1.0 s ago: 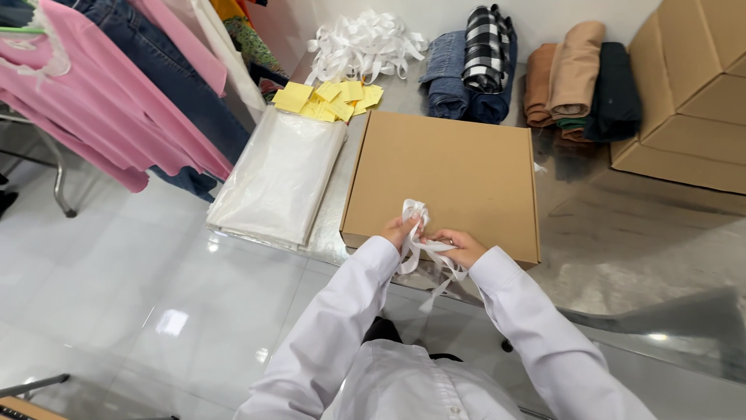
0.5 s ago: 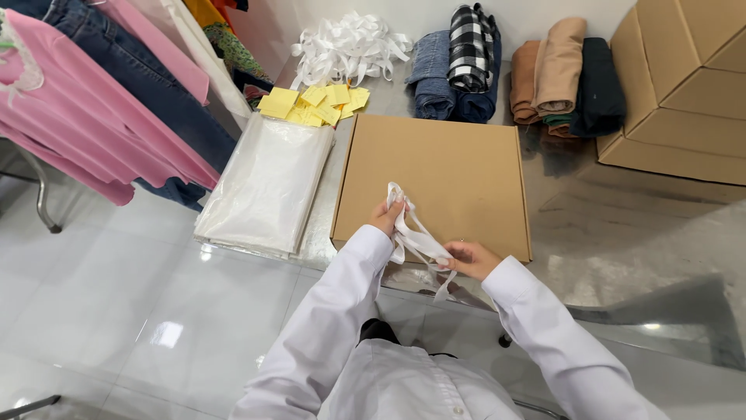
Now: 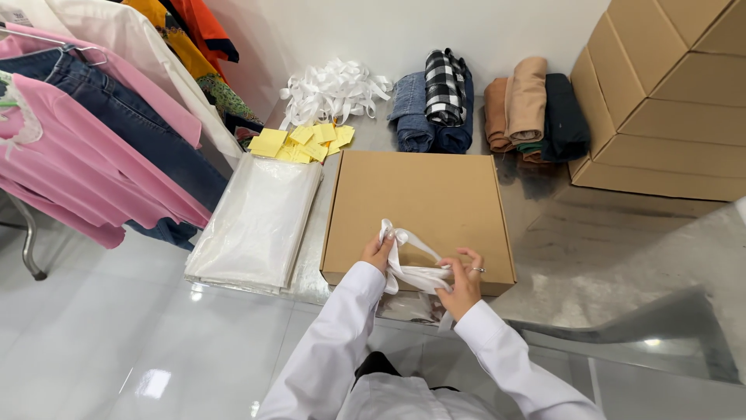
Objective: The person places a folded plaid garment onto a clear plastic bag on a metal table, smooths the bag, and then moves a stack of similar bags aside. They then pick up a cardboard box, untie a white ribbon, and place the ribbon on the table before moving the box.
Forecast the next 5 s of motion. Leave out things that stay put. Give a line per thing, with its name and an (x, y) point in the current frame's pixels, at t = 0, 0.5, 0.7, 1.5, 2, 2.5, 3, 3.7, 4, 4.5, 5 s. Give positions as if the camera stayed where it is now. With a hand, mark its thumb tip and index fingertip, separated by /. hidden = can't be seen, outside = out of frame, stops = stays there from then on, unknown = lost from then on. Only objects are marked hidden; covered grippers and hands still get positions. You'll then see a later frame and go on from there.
white ribbon: (408, 264) (399, 302) (394, 328) (400, 397) (359, 375) (373, 306) (364, 231) (345, 178) (342, 133) (341, 77) hidden
left hand: (392, 233)/(396, 234) (395, 279)/(397, 292) (381, 305)/(386, 308) (402, 378)/(410, 380) (357, 339)/(367, 340) (369, 287)/(373, 283) (348, 200)/(353, 198) (356, 198)/(348, 180) (310, 145)/(314, 134) (288, 123)/(294, 124) (288, 128)/(294, 128)
right hand: (440, 286)/(442, 266) (432, 322)/(429, 317) (427, 345)/(418, 342) (426, 385)/(419, 365) (353, 418)/outside (400, 312)/(405, 307) (364, 274)/(355, 214) (325, 168)/(326, 161) (338, 136)/(344, 133) (355, 86)/(345, 63) (373, 101)/(365, 80)

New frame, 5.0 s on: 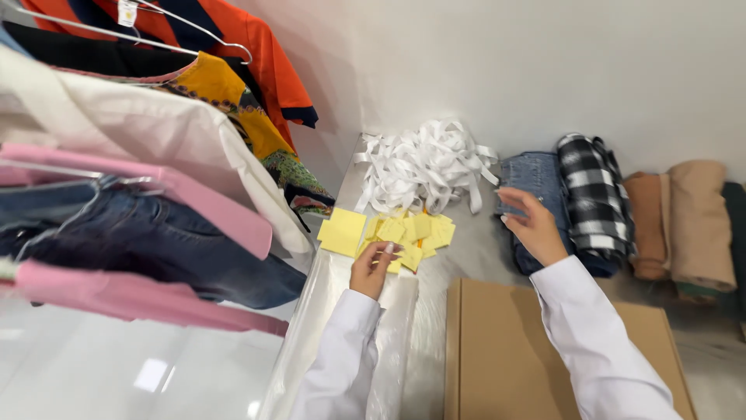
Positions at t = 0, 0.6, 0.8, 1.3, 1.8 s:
flat brown cardboard box: (559, 364) (559, 364) (559, 364) (551, 371) (560, 385)
left hand: (390, 247)/(397, 245) (449, 360)/(451, 352) (468, 407)/(466, 398) outside/(435, 419) outside
right hand: (507, 220)/(501, 192) (624, 390)/(619, 361) outside outside outside

